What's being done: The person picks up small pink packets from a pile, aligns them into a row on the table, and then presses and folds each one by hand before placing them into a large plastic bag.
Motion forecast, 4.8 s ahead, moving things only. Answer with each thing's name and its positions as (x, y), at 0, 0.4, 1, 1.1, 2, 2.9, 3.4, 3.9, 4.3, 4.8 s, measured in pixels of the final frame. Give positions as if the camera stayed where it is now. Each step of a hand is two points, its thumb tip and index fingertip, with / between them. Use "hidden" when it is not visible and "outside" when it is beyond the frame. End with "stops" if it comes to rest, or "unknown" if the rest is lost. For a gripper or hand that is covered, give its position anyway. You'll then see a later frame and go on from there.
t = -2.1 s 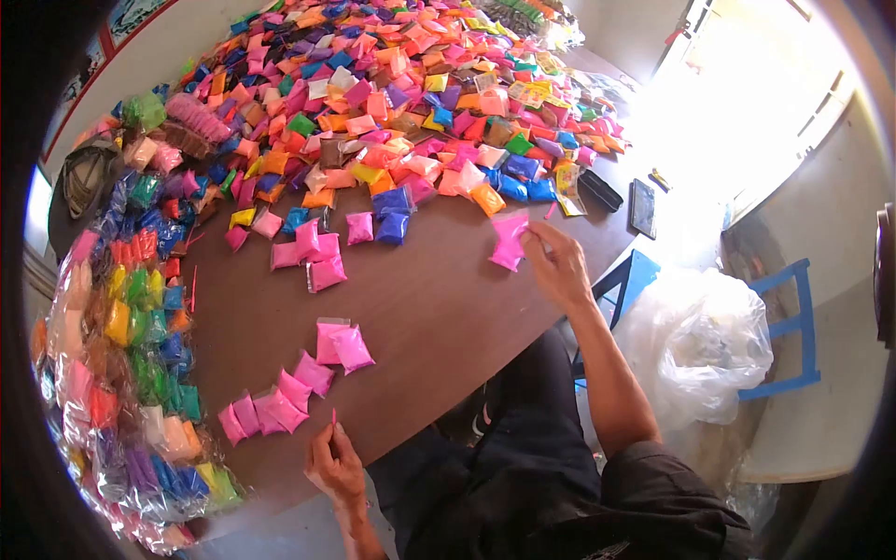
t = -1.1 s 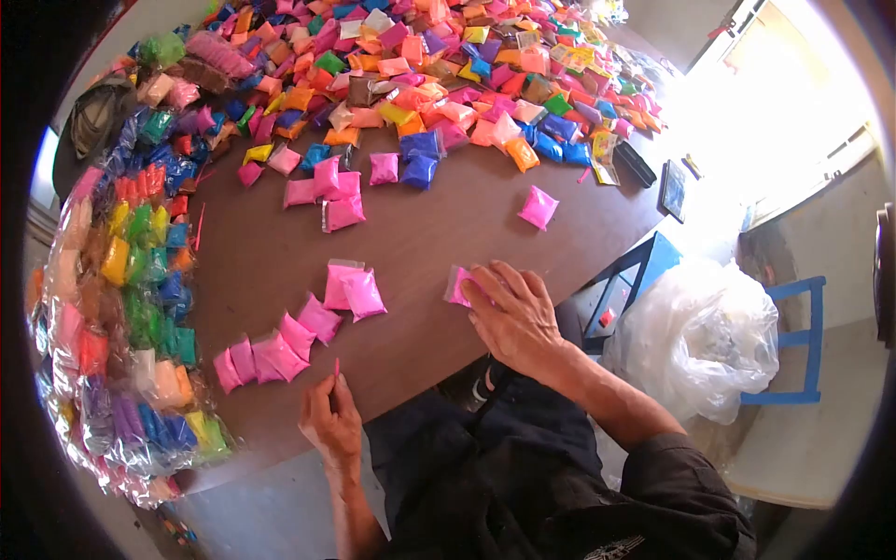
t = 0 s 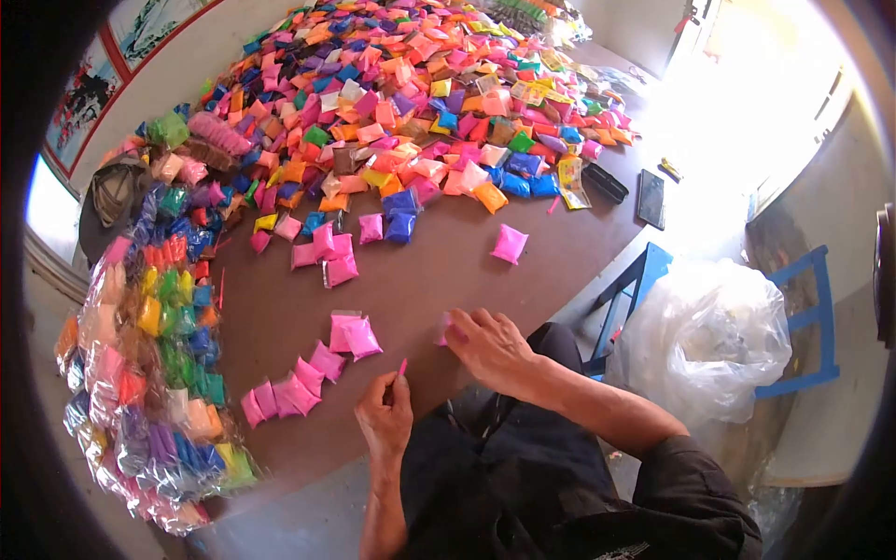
pink clay packet: (449, 330) (456, 335) (453, 343) (454, 343) (455, 343) (458, 347) (456, 347) (454, 347) (445, 347) (445, 347)
thin pink plastic stick: (402, 370) (415, 361) (434, 335) (445, 334) (428, 337) (451, 370) (438, 350) (428, 341) (437, 362) (418, 348)
left hand: (399, 377)/(397, 375) (411, 372)/(408, 364) (432, 347)/(429, 350) (439, 343)/(435, 348) (426, 348)/(420, 355) (450, 375)/(444, 376) (433, 357)/(430, 359) (425, 351)/(420, 359) (434, 368)/(429, 373) (417, 360)/(412, 367)
right hand: (467, 353)/(453, 334) (466, 358)/(458, 338) (471, 371)/(462, 351) (471, 371)/(462, 351) (465, 371)/(459, 354) (481, 356)/(468, 333) (475, 352)/(463, 334) (469, 351)/(464, 334) (461, 355)/(461, 344) (458, 356)/(457, 345)

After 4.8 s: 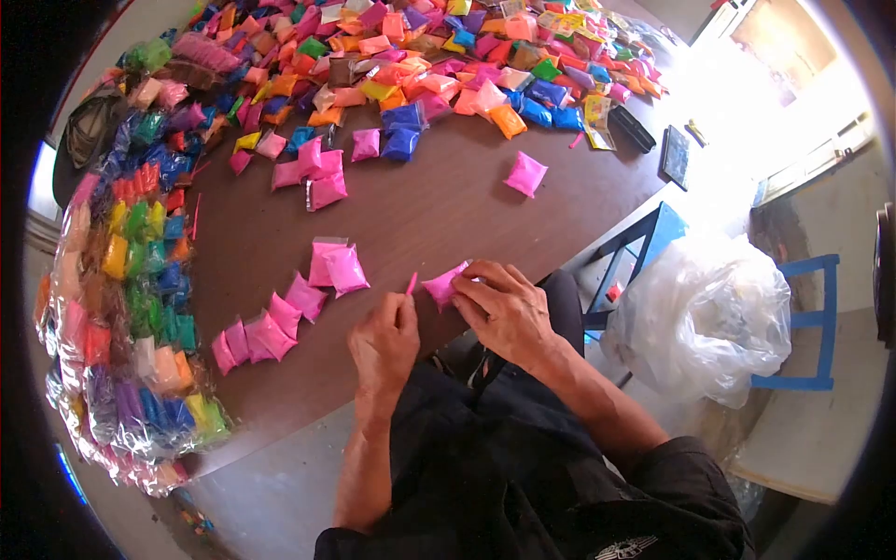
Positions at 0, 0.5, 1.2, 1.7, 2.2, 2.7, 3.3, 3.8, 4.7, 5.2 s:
pink clay packet: (445, 286) (449, 287) (467, 283) (462, 298) (460, 299) (474, 296) (468, 308) (462, 311) stops
thin pink plastic stick: (412, 286) (381, 305) (446, 304) (444, 305) (441, 306) (439, 307) (434, 305) (439, 301) (445, 314) (444, 307)
left hand: (410, 300)/(403, 308) (376, 319)/(373, 325) (448, 311)/(442, 314) (454, 317)/(450, 322) (444, 317)/(441, 322) (437, 325)/(429, 329) (431, 319)/(425, 331) (437, 314)/(427, 326) (439, 327)/(430, 342) (434, 322)/(426, 336)
right hand: (460, 299)/(459, 284) (445, 312)/(459, 284) (468, 289)/(469, 281) (470, 307)/(466, 289) (465, 308)/(461, 292) (483, 292)/(489, 279) (475, 319)/(489, 331) (470, 323)/(484, 338) stops

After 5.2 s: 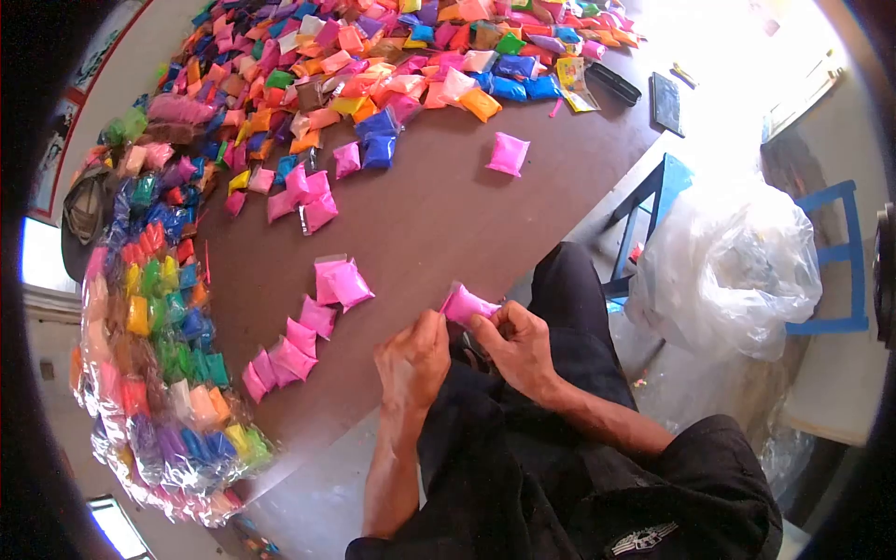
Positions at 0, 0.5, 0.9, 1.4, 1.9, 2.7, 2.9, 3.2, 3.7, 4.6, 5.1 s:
pink clay packet: (468, 307) (471, 307) (473, 307) (499, 263) (371, 272) (313, 317) stops
thin pink plastic stick: (447, 304) (449, 299) (453, 296) (409, 319) (361, 349) (363, 359) (310, 382) (261, 384) (298, 376) (313, 347) (330, 314)
left hand: (439, 321)/(433, 335) (444, 311)/(436, 323) (449, 307)/(438, 322) (407, 333)/(400, 346) (362, 361)/(360, 363) (366, 366)/(362, 367) (315, 395)/(313, 396) (263, 390)/(266, 391) (301, 381)/(301, 384) (315, 356)/(315, 364) (332, 325)/(330, 334)
right hand: (474, 319)/(490, 331) (477, 319)/(492, 335) (476, 319)/(490, 334) (506, 282)/(516, 286) (376, 286)/(357, 275) (309, 334)/(293, 324) (330, 303)/(321, 290) (441, 268)/(437, 260) (444, 272)/(441, 266) stops

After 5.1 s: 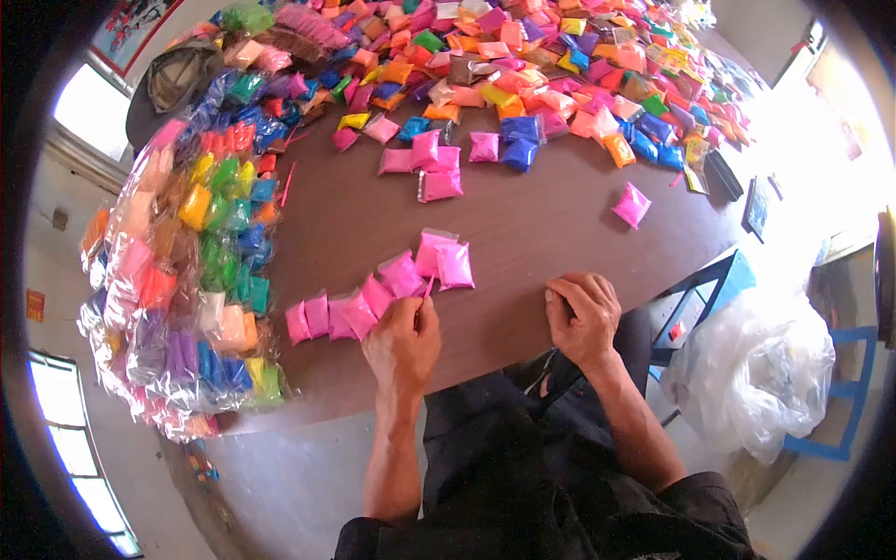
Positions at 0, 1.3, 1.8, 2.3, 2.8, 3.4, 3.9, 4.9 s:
pink clay packet: (631, 206) (573, 256) (482, 354) (520, 292) (677, 215) (604, 259) (702, 244) (704, 312)
thin pink plastic stick: (428, 288) (449, 327) (436, 329) (436, 326) (436, 324) (435, 323) (425, 323) (638, 319)
left hand: (426, 299)/(421, 307) (444, 341)/(441, 343) (435, 342)/(431, 343) (435, 339)/(429, 338) (436, 338)/(430, 340) (433, 336)/(427, 338) (423, 335)/(419, 339) (633, 330)/(623, 331)
right hand: (553, 291)/(554, 284) (572, 279)/(579, 251) (496, 372)/(481, 356) (535, 316)/(528, 286) (682, 233)/(680, 215) (619, 283)/(612, 260) (702, 252)/(701, 238) (726, 322)/(713, 302)

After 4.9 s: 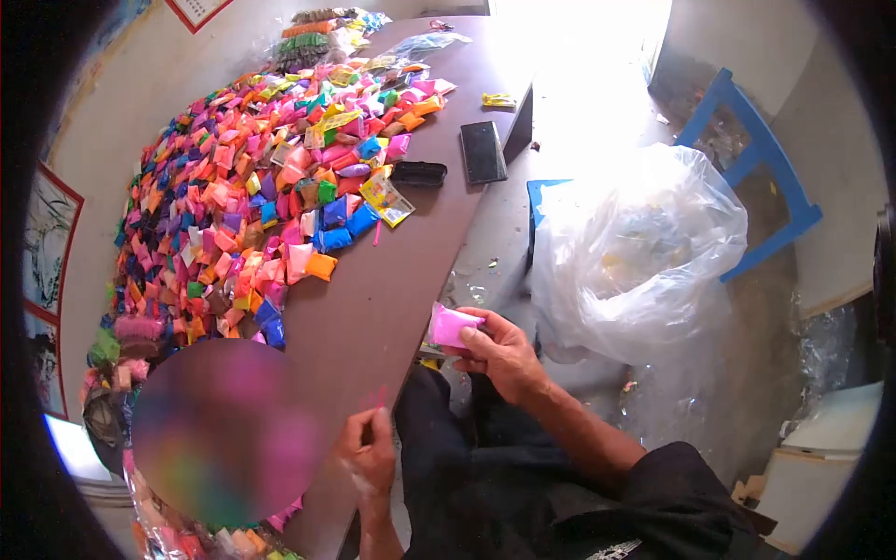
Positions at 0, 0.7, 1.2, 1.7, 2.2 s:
pink clay packet: (455, 328) (568, 312) (568, 317) (551, 307) (518, 314)
thin pink plastic stick: (382, 399) (467, 291) (404, 312) (402, 315) (391, 313)
left hand: (379, 413)/(378, 416) (464, 301)/(456, 311) (408, 320)/(400, 329) (410, 322)/(399, 331) (389, 322)/(384, 332)
right hand: (464, 327)/(454, 313) (569, 321)/(567, 300) (582, 315)/(563, 305) (570, 301)/(551, 288) (544, 306)/(520, 288)

